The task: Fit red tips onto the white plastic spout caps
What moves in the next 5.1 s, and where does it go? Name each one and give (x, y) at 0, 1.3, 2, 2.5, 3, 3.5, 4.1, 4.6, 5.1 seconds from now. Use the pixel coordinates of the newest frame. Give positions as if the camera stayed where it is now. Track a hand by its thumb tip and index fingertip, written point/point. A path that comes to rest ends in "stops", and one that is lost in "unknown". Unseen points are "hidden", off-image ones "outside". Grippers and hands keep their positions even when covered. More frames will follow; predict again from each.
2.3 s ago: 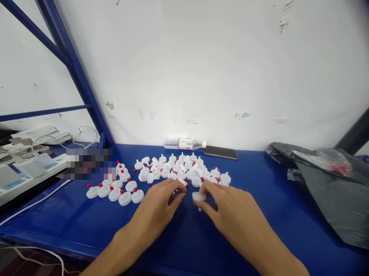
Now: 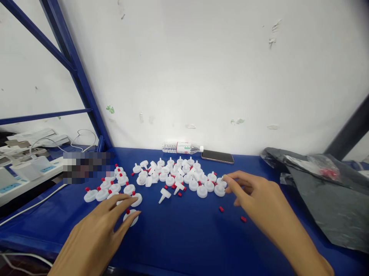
white plastic spout cap: (165, 194) (192, 202) (193, 200) (192, 205) (195, 214) (197, 221) stops
small red tip: (221, 209) (204, 205) hidden hidden hidden (197, 212) stops
right hand: (226, 179)/(223, 185) (209, 202)/(205, 207) (200, 204)/(195, 211) (200, 194)/(197, 197) (195, 204)/(193, 210) (197, 217)/(195, 213) (207, 184)/(205, 194) (206, 184)/(202, 174) (205, 186)/(201, 176)

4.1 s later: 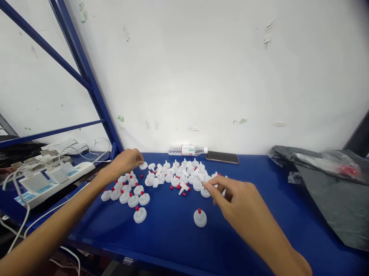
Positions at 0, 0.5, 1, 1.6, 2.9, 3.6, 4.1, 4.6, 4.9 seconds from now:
white plastic spout cap: hidden (210, 179) (210, 181) (204, 191) (185, 207) (255, 197) (253, 201) hidden hidden
small red tip: (142, 176) (142, 176) (142, 176) hidden (183, 195) (249, 186) (256, 195) hidden hidden
white plastic spout cap: hidden hidden hidden hidden (222, 190) (222, 190) (222, 190) (224, 197) (199, 205)
left hand: (145, 163)/(144, 165) (173, 168)/(174, 168) (141, 174)/(141, 175) (142, 168)/(142, 168) (182, 193)/(170, 186) (194, 203)/(198, 205) (190, 200)/(195, 197) (187, 196)/(195, 195) (204, 215)/(205, 195)
right hand: (206, 182)/(206, 193) (203, 181)/(201, 174) (202, 183)/(200, 175) (197, 193)/(195, 181) (177, 219)/(168, 191) (254, 199)/(244, 186) (249, 199)/(242, 189) (229, 192)/(218, 188) (208, 196)/(201, 199)

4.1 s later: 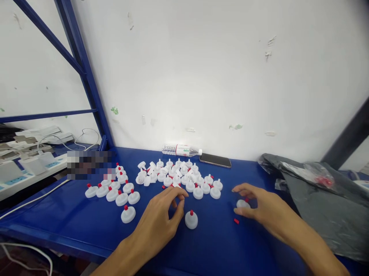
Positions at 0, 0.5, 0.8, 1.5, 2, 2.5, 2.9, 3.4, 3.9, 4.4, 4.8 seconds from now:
white plastic spout cap: (215, 193) (217, 200) (195, 208) (187, 202) (187, 200) (186, 199) (193, 202) (217, 206) hidden hidden hidden
small red tip: (236, 222) hidden hidden hidden (194, 190) (196, 193) (201, 194) (219, 200) stops
white plastic spout cap: (198, 193) (198, 193) (198, 193) (198, 193) (198, 193) (198, 193) (198, 193) (198, 193) (198, 193) (193, 191) (195, 184)
left hand: (183, 201)/(188, 199) (181, 198)/(188, 197) (197, 218)/(199, 197) (191, 209)/(195, 193) (189, 207)/(189, 181) (189, 208)/(187, 184) (195, 213)/(192, 182) (180, 200)/(188, 191) (178, 196)/(186, 190) (177, 195)/(184, 191) (171, 197)/(177, 198)
right hand: (239, 204)/(233, 193) (221, 195)/(210, 191) (203, 199)/(196, 202) (238, 215)/(235, 222) (199, 191)/(194, 187) (195, 195)/(192, 192) (201, 194)/(198, 197) (223, 201)/(219, 201) (208, 197)/(192, 191) (200, 188)/(194, 189) (202, 183)/(202, 187)

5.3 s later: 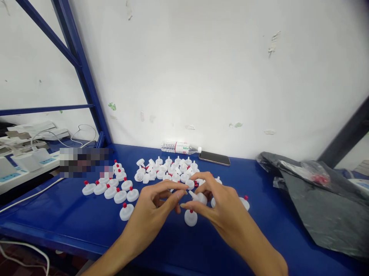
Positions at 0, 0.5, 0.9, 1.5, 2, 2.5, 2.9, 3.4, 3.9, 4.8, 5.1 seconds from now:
white plastic spout cap: (199, 199) (197, 204) (195, 205) (206, 189) (202, 200) (199, 208) stops
small red tip: (187, 191) (189, 196) (188, 196) (209, 180) (201, 190) (200, 193) (200, 195) (200, 199) stops
white plastic spout cap: hidden hidden hidden hidden hidden hidden hidden (175, 184) (175, 184) (182, 165) (181, 158)
left hand: (185, 192)/(190, 191) (188, 194)/(191, 195) (189, 196)/(176, 189) (173, 179)/(172, 177) (173, 182)/(176, 183) (173, 183)/(178, 190) (172, 184)/(177, 192) (162, 177)/(167, 187) (185, 150)/(189, 153) (188, 167)/(181, 172) (189, 162)/(184, 158)
right hand: (185, 201)/(189, 182) (180, 209)/(184, 185) (176, 215)/(181, 201) (203, 180)/(208, 183) (196, 192)/(201, 192) (198, 203)/(199, 201) (202, 196)/(199, 191) (236, 173)/(234, 173) (219, 165)/(215, 168) (221, 165)/(214, 170) (222, 173)/(208, 171)

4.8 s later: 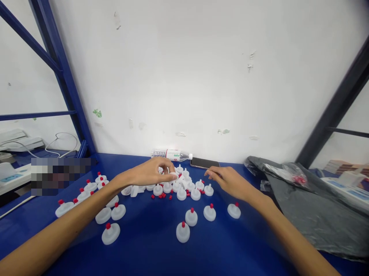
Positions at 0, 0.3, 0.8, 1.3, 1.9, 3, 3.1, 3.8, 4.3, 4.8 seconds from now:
white plastic spout cap: (173, 176) (171, 167) (174, 168) (182, 179) (192, 171) (218, 194) stops
small red tip: hidden hidden hidden (191, 181) (200, 170) (219, 186) stops
white plastic spout cap: hidden hidden hidden hidden hidden hidden hidden (161, 154) (175, 175) (181, 179)
left hand: (179, 177)/(172, 182) (179, 171)/(175, 167) (179, 174)/(179, 166) (188, 185)/(184, 173) (180, 168)/(180, 160) (135, 166)/(132, 165) (141, 154)/(137, 153) (170, 157)/(160, 152) (186, 184)/(178, 172) (188, 190)/(183, 177)
right hand: (211, 172)/(205, 177) (213, 180)/(200, 178) (207, 176)/(204, 178) (193, 175)/(189, 178) (203, 167)/(196, 170) (213, 181)/(216, 189) (212, 174)/(213, 182) (201, 186)/(201, 189) (194, 175)/(192, 176) (190, 186)/(187, 183)

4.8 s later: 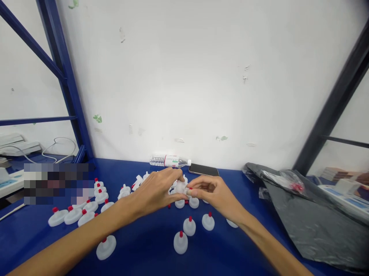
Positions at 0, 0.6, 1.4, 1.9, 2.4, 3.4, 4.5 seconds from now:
white plastic spout cap: (180, 186) (220, 184) (219, 191) stops
small red tip: (188, 186) (224, 181) hidden hidden hidden hidden hidden
white plastic spout cap: hidden hidden hidden (179, 192) (178, 181) (177, 179) (211, 185)
small red tip: hidden hidden hidden (186, 190) (199, 177) hidden (213, 180)
left hand: (187, 198)/(182, 184) (163, 163)/(158, 168) (161, 163)/(158, 168) (186, 200)/(192, 189) (183, 186)/(185, 177) (182, 184)/(183, 174) (164, 169)/(164, 172)
right hand: (188, 194)/(186, 191) (217, 176)/(219, 183) (205, 193)/(206, 196) (187, 188)/(188, 190) (201, 179)/(197, 182) (197, 178)/(193, 175) (211, 179)/(211, 183)

